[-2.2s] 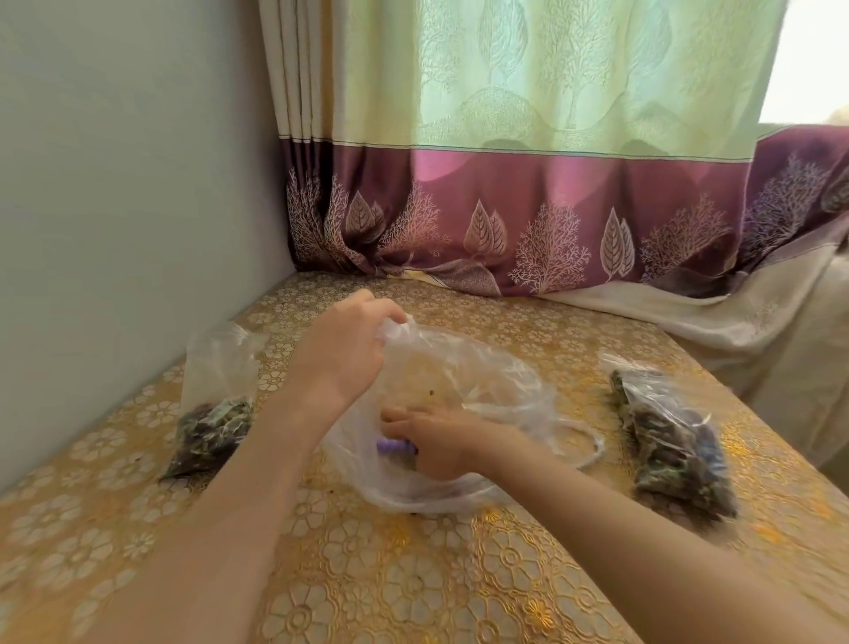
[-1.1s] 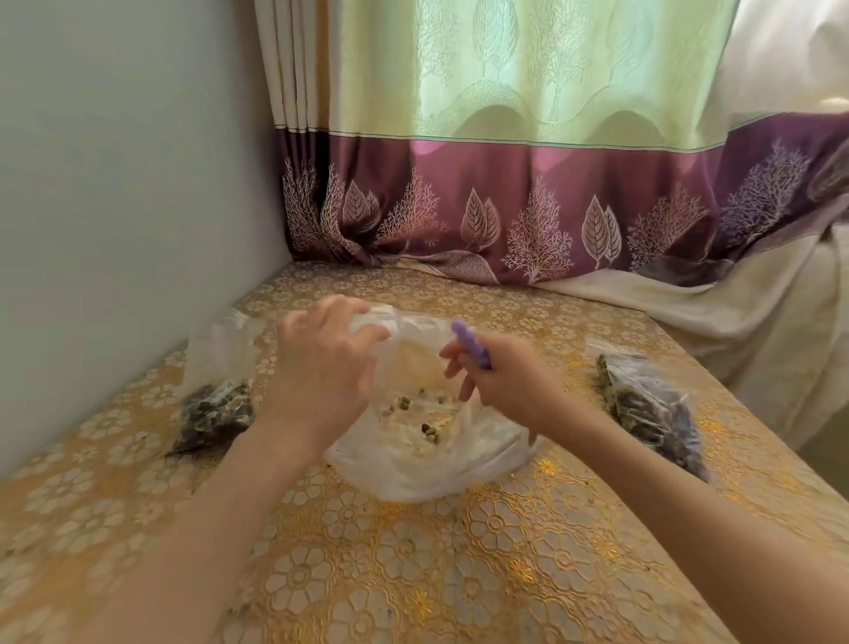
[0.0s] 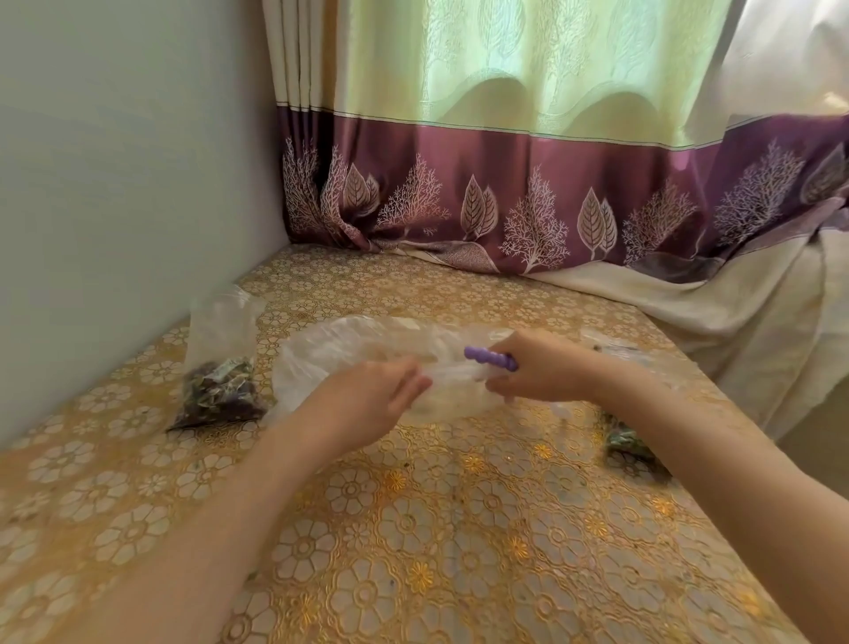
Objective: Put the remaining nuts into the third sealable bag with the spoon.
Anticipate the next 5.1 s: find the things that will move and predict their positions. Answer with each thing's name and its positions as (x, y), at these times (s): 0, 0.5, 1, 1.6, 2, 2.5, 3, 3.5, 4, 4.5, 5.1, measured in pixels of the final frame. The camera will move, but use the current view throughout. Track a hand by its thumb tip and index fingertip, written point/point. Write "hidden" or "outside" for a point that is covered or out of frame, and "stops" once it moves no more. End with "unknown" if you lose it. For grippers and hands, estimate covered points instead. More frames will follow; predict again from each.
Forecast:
metal spoon with purple handle: (501, 360) (603, 320) (542, 386) (527, 402) (511, 412) (478, 415) (499, 396) (525, 416) (531, 400) (554, 378) (547, 409)
large translucent plastic bag: (405, 365) (423, 397) (421, 412) (415, 420) (422, 411) (420, 408) (426, 406) (425, 403) (441, 386) (445, 393) (440, 394)
loose nuts: (433, 412) (433, 412) (433, 412) (433, 412) (443, 417) (413, 413) (434, 378) (459, 419) (467, 383) (496, 346) (476, 409)
left hand: (433, 376)/(414, 395) (467, 470)/(469, 466) (428, 427)/(423, 388) (397, 355)/(351, 289) (381, 299)/(395, 285) (410, 294)/(428, 283) (404, 302)/(420, 293) (392, 292)/(409, 281) (422, 289)/(445, 278) (419, 307)/(442, 296) (399, 292)/(419, 285)
right hand: (484, 384)/(502, 388) (569, 253)/(546, 293) (559, 332)/(533, 391) (532, 360)/(515, 406) (520, 391)/(501, 416) (482, 385)/(468, 410) (511, 371)/(486, 393) (541, 382)/(516, 416) (547, 375)/(521, 394) (575, 357)/(545, 369) (556, 391)/(535, 408)

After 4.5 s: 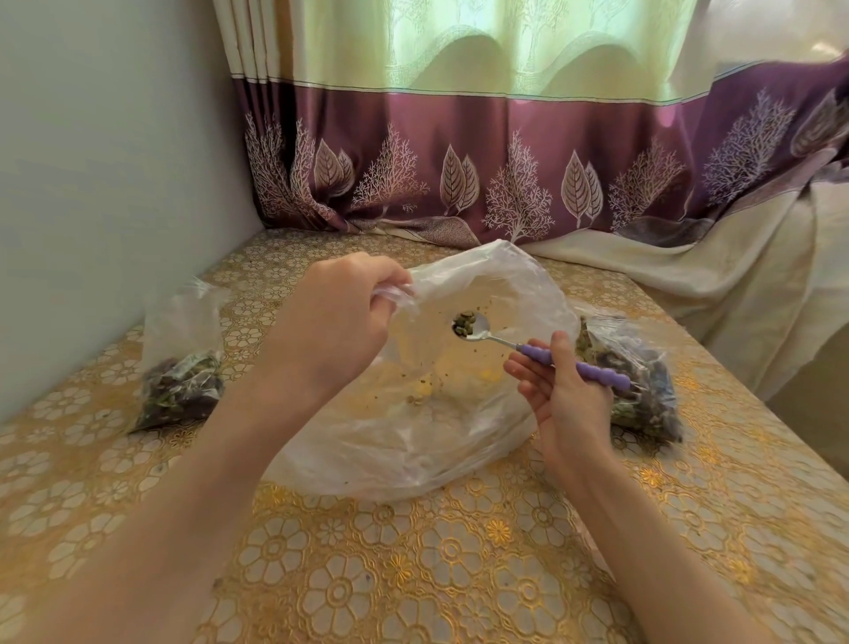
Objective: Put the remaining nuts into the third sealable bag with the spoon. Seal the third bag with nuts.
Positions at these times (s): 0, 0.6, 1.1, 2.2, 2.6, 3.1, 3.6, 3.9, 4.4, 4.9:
metal spoon with purple handle: (535, 353) (528, 387) (493, 400) (493, 386) (457, 331) (303, 243) (220, 259) (312, 241) (456, 360) (450, 363)
large translucent plastic bag: (424, 376) (419, 377) (435, 362) (392, 344) stops
sealable bag of nuts: (179, 369) (179, 369) (179, 369) (179, 369) (179, 369) (178, 358) (177, 355) (168, 353) (280, 359) (405, 378)
loose nuts: (464, 324) (447, 393) (417, 408) (411, 381) (367, 327) (225, 244) hidden hidden hidden hidden
left hand: (383, 287)/(408, 273) (361, 272)/(384, 263) (402, 245)/(429, 231) (331, 277)/(295, 239) (216, 327)/(118, 295) (232, 378)/(172, 316) (233, 375)/(156, 312) (225, 366)/(166, 313) (324, 384)/(300, 315) (439, 396)/(404, 331)
right hand: (555, 330)/(524, 345) (537, 367)/(515, 386) (500, 380)/(480, 400) (506, 364)/(481, 388) (482, 297)/(447, 333) (341, 221)/(307, 250) (264, 252)/(243, 253) (366, 213)/(326, 248) (487, 339)/(457, 359) (475, 340)/(466, 347)

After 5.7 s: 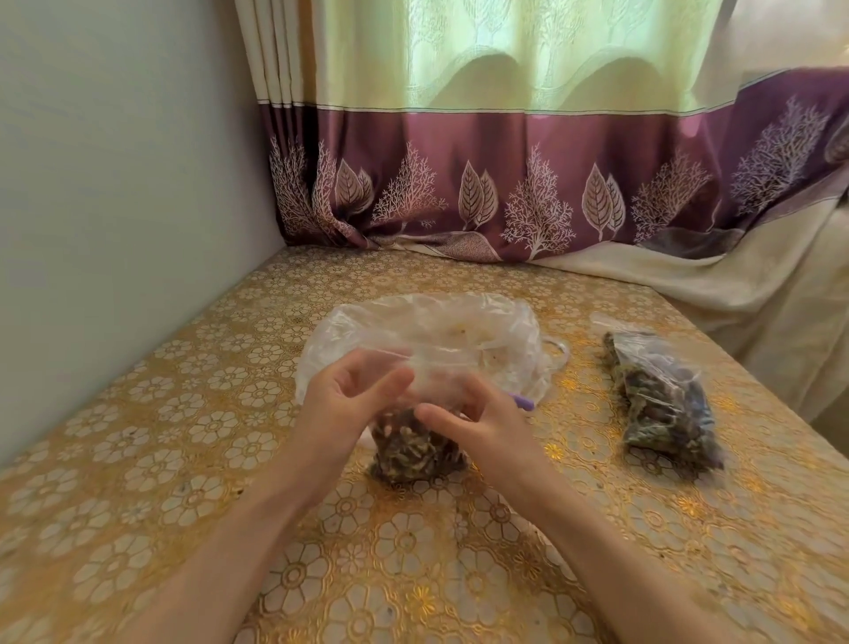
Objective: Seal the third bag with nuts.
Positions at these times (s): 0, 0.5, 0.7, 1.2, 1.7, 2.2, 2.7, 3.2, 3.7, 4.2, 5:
sealable bag of nuts: (418, 425) (424, 423) (418, 426) (420, 431) (431, 430) (432, 431) (431, 434) (429, 438) (429, 441) (430, 446) (434, 427)
left hand: (414, 374)/(417, 365) (371, 354)/(379, 354) (386, 359)/(394, 358) (370, 364)/(395, 361) (394, 359)/(402, 365) (392, 363)/(410, 360) (415, 371)/(416, 368) (418, 379)/(426, 380) (434, 386)/(434, 378) (433, 389)/(438, 383) (436, 415)/(418, 380)
right hand: (409, 410)/(413, 382) (453, 376)/(430, 362) (459, 360)/(440, 356) (476, 360)/(458, 353) (472, 353)/(465, 360) (463, 359)/(454, 365) (456, 362)/(454, 369) (443, 373)/(440, 372) (434, 380)/(428, 380) (430, 384)/(428, 386) (516, 329)/(503, 332)

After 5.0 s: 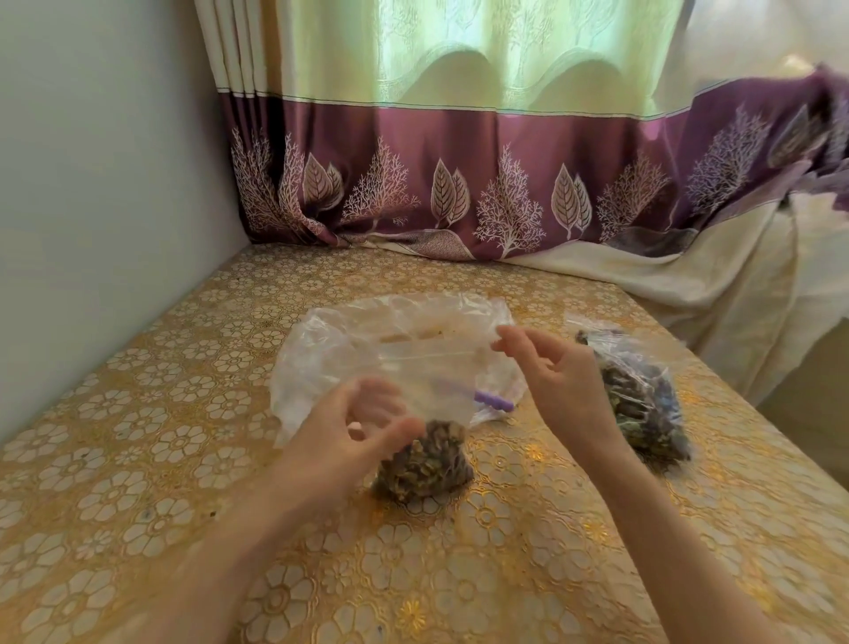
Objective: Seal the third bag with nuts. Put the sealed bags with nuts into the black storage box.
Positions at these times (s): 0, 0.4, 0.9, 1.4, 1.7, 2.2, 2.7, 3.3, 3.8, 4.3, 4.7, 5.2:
sealable bag of nuts: (424, 436) (458, 426) (474, 409) (517, 375) (741, 339) hidden hidden hidden hidden hidden hidden hidden
sealable bag of nuts: (647, 414) (635, 391) (659, 386) (817, 391) outside hidden hidden hidden hidden hidden hidden hidden
left hand: (428, 424)/(404, 385) (466, 456)/(440, 411) (477, 417)/(457, 405) (518, 392)/(512, 389) (724, 347)/(719, 350) outside unknown
right hand: (502, 331)/(488, 334) (604, 394)/(645, 361) (634, 415)/(637, 376) (807, 407)/(802, 358) outside unknown

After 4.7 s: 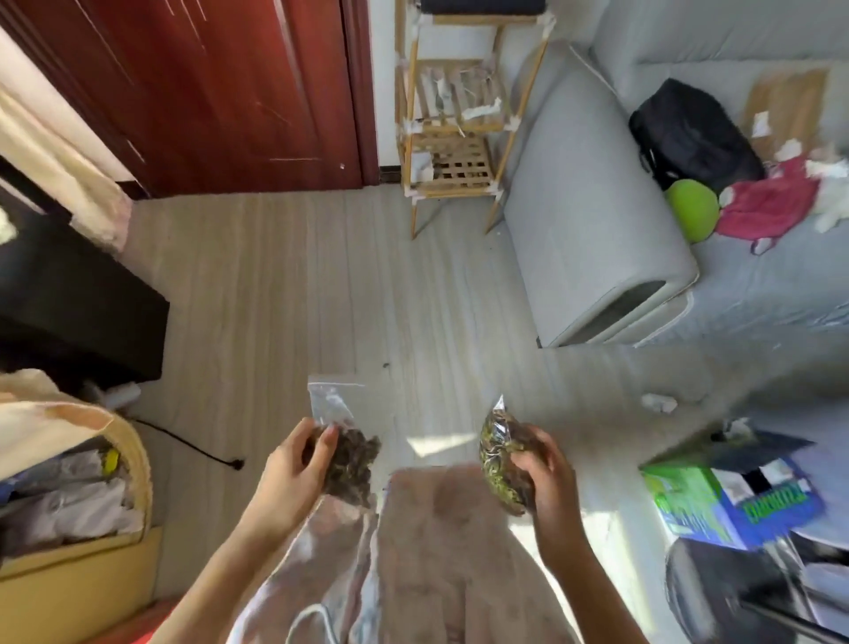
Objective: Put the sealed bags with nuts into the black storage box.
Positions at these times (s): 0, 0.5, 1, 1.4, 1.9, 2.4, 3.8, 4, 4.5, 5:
sealable bag of nuts: (342, 449) (388, 218) (420, 111) outside outside outside outside hidden hidden hidden
sealable bag of nuts: (504, 458) (516, 229) (522, 99) outside outside outside hidden hidden hidden hidden
left hand: (332, 428)/(331, 454) (375, 213)/(377, 236) (406, 116)/(412, 122) outside outside outside (525, 139)/(521, 130) (559, 182)/(551, 171) (574, 274)/(563, 263) (557, 413)/(539, 403)
right hand: (510, 455)/(507, 431) (518, 230)/(516, 209) (523, 101)/(522, 85) outside outside outside (437, 27)/(442, 30) (441, 92)/(450, 93) (450, 196)/(459, 199) (376, 378)/(386, 379)

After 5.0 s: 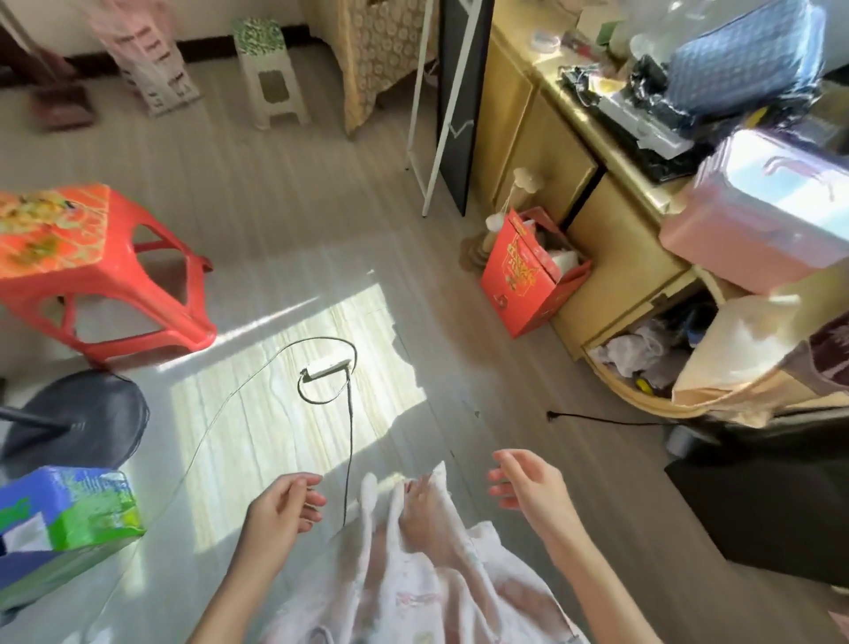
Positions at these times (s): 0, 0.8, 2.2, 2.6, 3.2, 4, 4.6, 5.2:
left hand: (300, 484)/(321, 488) (272, 183)/(288, 186) outside outside outside outside outside outside
right hand: (500, 456)/(490, 459) (433, 182)/(426, 187) outside outside outside outside outside outside

